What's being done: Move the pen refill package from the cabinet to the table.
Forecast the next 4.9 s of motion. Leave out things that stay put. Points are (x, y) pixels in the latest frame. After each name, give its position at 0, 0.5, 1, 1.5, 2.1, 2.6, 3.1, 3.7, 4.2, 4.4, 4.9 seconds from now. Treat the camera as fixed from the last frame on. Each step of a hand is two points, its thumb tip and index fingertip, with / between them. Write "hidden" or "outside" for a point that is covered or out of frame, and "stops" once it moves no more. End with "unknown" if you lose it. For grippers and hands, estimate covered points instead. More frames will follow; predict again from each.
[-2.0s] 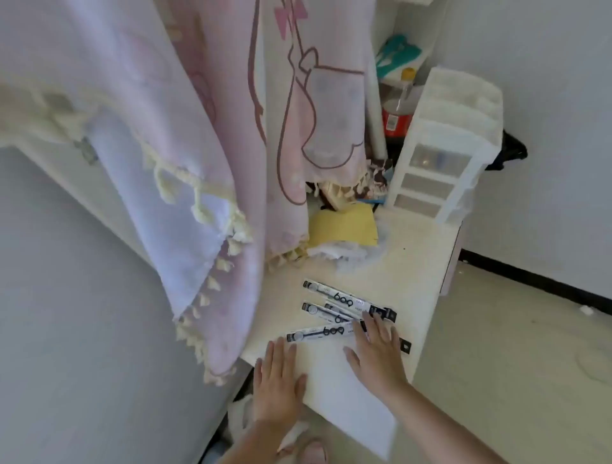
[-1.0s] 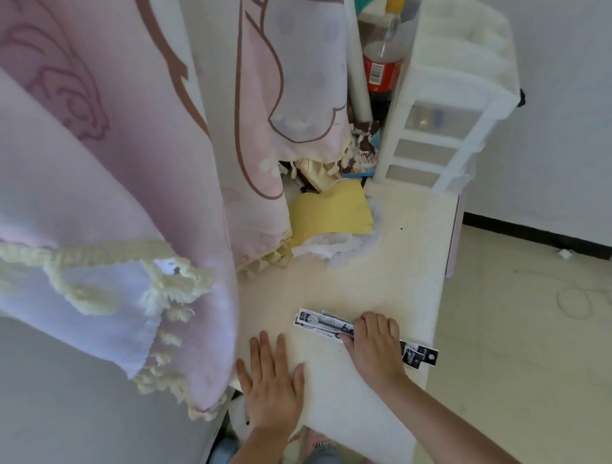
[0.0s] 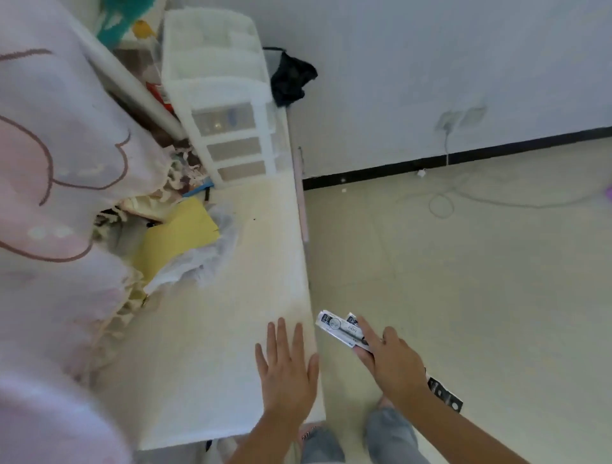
bunch of pen refill packages: (382, 357) outside outside outside outside outside outside outside outside outside outside
left hand: (307, 340)/(293, 326) (611, 322)/(575, 308) outside outside outside outside outside outside outside outside outside
right hand: (358, 331)/(356, 321) outside outside outside outside outside outside outside outside outside outside

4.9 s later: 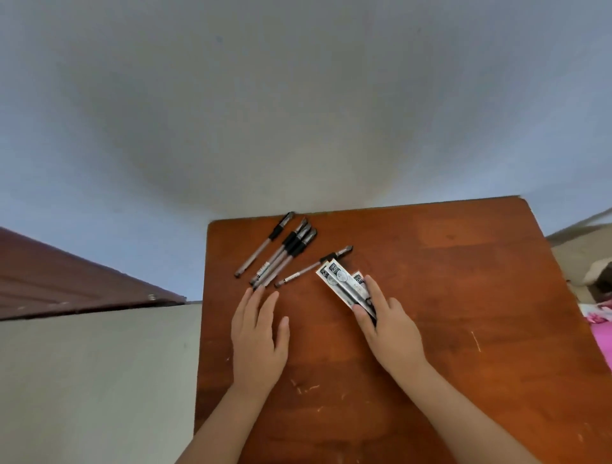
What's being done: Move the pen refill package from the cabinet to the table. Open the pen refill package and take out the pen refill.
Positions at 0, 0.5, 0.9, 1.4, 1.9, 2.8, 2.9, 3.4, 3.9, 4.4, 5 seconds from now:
bunch of pen refill packages: (356, 295) (334, 291) (410, 352) (434, 372) (430, 343) (447, 275) stops
clear pen with black grip: (312, 267) (312, 267) (312, 267) (312, 267) (312, 267) (312, 267) (312, 267) (323, 308) (421, 313) (383, 324) (382, 332)
left hand: (287, 307)/(278, 298) (287, 314)/(268, 287) (348, 379)/(323, 349) (369, 396)/(343, 366) (364, 378)/(337, 352) (338, 332)/(313, 310) (331, 329)/(306, 306) (333, 330)/(313, 303) (445, 323)/(428, 298) (424, 327)/(410, 315) (428, 328)/(419, 316)
right hand: (355, 300)/(367, 265) (332, 305)/(334, 261) (400, 362)/(402, 314) (416, 372)/(421, 326) (396, 337)/(399, 298) (386, 281)/(396, 260) (370, 286)/(372, 265) (355, 305)/(340, 296) (458, 319)/(438, 297) (435, 320)/(423, 308) (436, 324)/(424, 315)

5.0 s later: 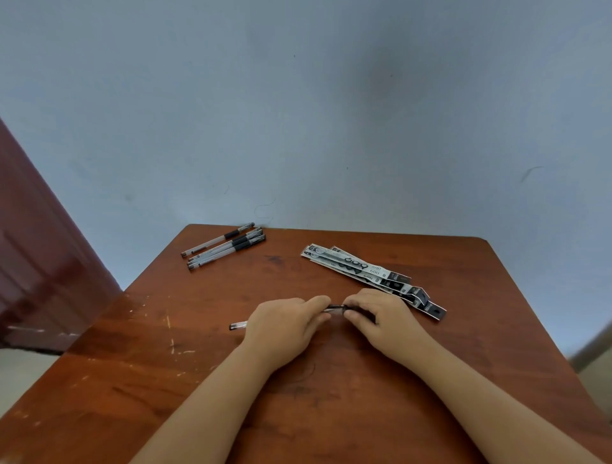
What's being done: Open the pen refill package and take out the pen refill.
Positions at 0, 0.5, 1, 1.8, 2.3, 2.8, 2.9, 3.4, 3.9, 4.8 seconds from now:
bunch of pen refill packages: (374, 276) (374, 276) (367, 271) (380, 254) stops
clear pen with black grip: (285, 317) (265, 300) (273, 298) (293, 308) (302, 311) (295, 308) (286, 301) (276, 297) (288, 304) (283, 305)
clear pen cap with black clip: hidden (347, 290) (341, 296) (341, 296) (341, 296) (341, 296) (341, 296) (329, 267) stops
left hand: (329, 311)/(329, 306) (293, 278)/(300, 266) (300, 282)/(308, 263) (320, 297)/(327, 281) (329, 317)/(329, 317) (322, 304)/(324, 300) (313, 289)/(315, 281) (297, 281)/(301, 268) (313, 308)/(313, 302) (308, 296)/(312, 284)
right hand: (339, 309)/(338, 312) (354, 299)/(353, 296) (358, 292)/(358, 286) (336, 301)/(336, 284) (336, 308)/(333, 316) (333, 311)/(329, 286) (340, 291)/(337, 273) (325, 258)/(327, 253) (323, 295)/(319, 269) (350, 294)/(345, 288)

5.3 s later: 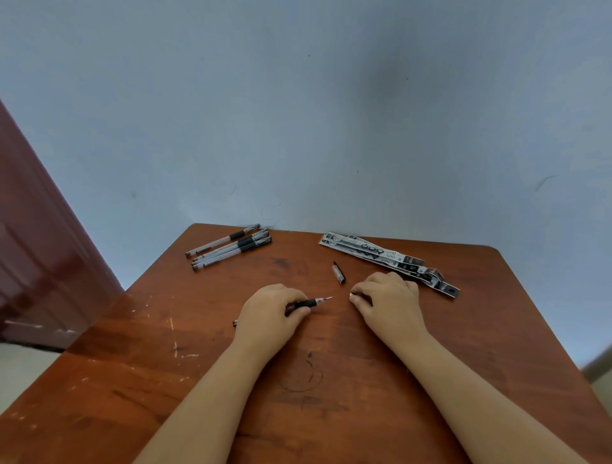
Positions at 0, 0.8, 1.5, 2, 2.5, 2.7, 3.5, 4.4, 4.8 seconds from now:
clear pen with black grip: (285, 310) (298, 304) (232, 300) (235, 305) (340, 351) (371, 340) stops
clear pen with black grip: (232, 255) (232, 255) (232, 255) (232, 255) (232, 255) (232, 255) (232, 255) (235, 271) (296, 342)
left hand: (310, 296)/(314, 284) (319, 308)/(323, 304) (256, 275)/(259, 261) (261, 281)/(265, 267) (363, 317)/(357, 300) (377, 303)/(366, 292) (239, 295)/(223, 272) (219, 299)/(203, 264) (290, 301)/(294, 281)
right hand: (349, 285)/(346, 278) (337, 303)/(333, 304) (321, 280)/(327, 283) (311, 267)/(323, 270) (401, 321)/(405, 288) (402, 321)/(405, 288) (334, 298)/(334, 274) (260, 263)/(261, 261) (322, 317)/(307, 302)

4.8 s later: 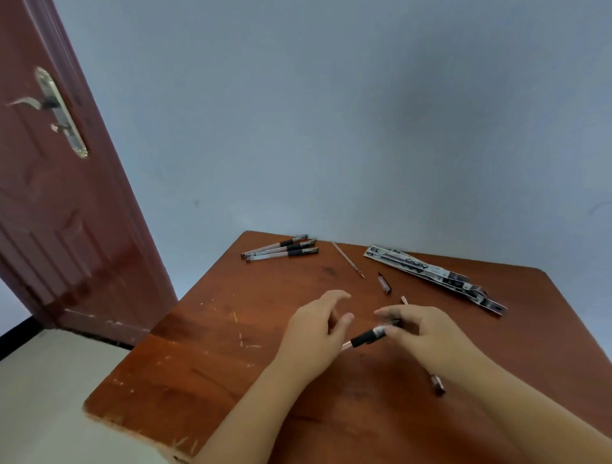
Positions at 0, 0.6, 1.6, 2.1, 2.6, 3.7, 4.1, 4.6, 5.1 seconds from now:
clear pen with black grip: (356, 342) (363, 337) (352, 342) (309, 333) (312, 331) (356, 340) (354, 336) stops
left hand: (351, 305)/(352, 287) (385, 343)/(377, 345) (392, 347)/(389, 338) (330, 336)/(338, 323) (337, 314)/(340, 306) (382, 335)/(383, 327) (380, 336)/(380, 326) stops
right hand: (379, 321)/(365, 307) (410, 342)/(403, 332) (411, 342)/(398, 339) (377, 282)/(373, 279) (368, 277)/(366, 271) (392, 333)/(386, 335) (396, 326)/(387, 338) (394, 331)/(388, 339) (397, 335)/(385, 331)

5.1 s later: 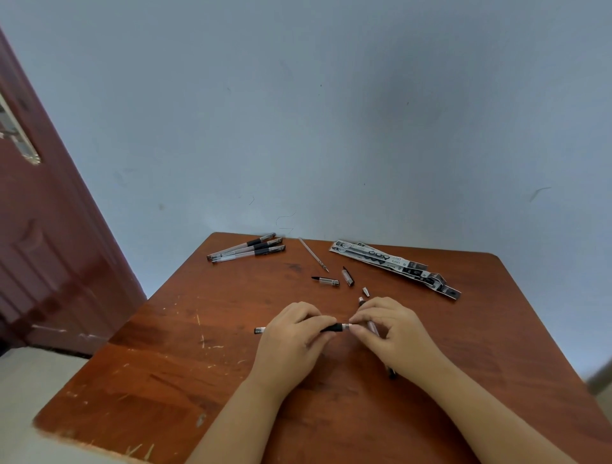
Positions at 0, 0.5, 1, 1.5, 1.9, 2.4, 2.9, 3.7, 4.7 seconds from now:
clear pen with black grip: (307, 328) (292, 323) (280, 321) (293, 325) (300, 330) (266, 325) (268, 333) (281, 335) (342, 347)
small silver pen tip cone: hidden (365, 311) (333, 293) (336, 298) stops
thin clear pen refill: hidden hidden hidden hidden hidden (357, 285) (328, 247) (320, 256) (320, 256)
left hand: (333, 328)/(333, 321) (322, 323)/(320, 313) (304, 311)/(308, 304) (320, 330)/(324, 317) (328, 330)/(334, 323) (290, 305)/(292, 292) (295, 303)/(295, 292) (308, 308)/(308, 297) (350, 308)/(337, 302)
right hand: (345, 324)/(339, 321) (355, 312)/(354, 306) (324, 285)/(322, 277) (328, 306)/(326, 303) (336, 327)/(331, 320) (393, 296)/(391, 293) (340, 249)/(345, 254) (372, 309)/(372, 289) (387, 331)/(383, 301)

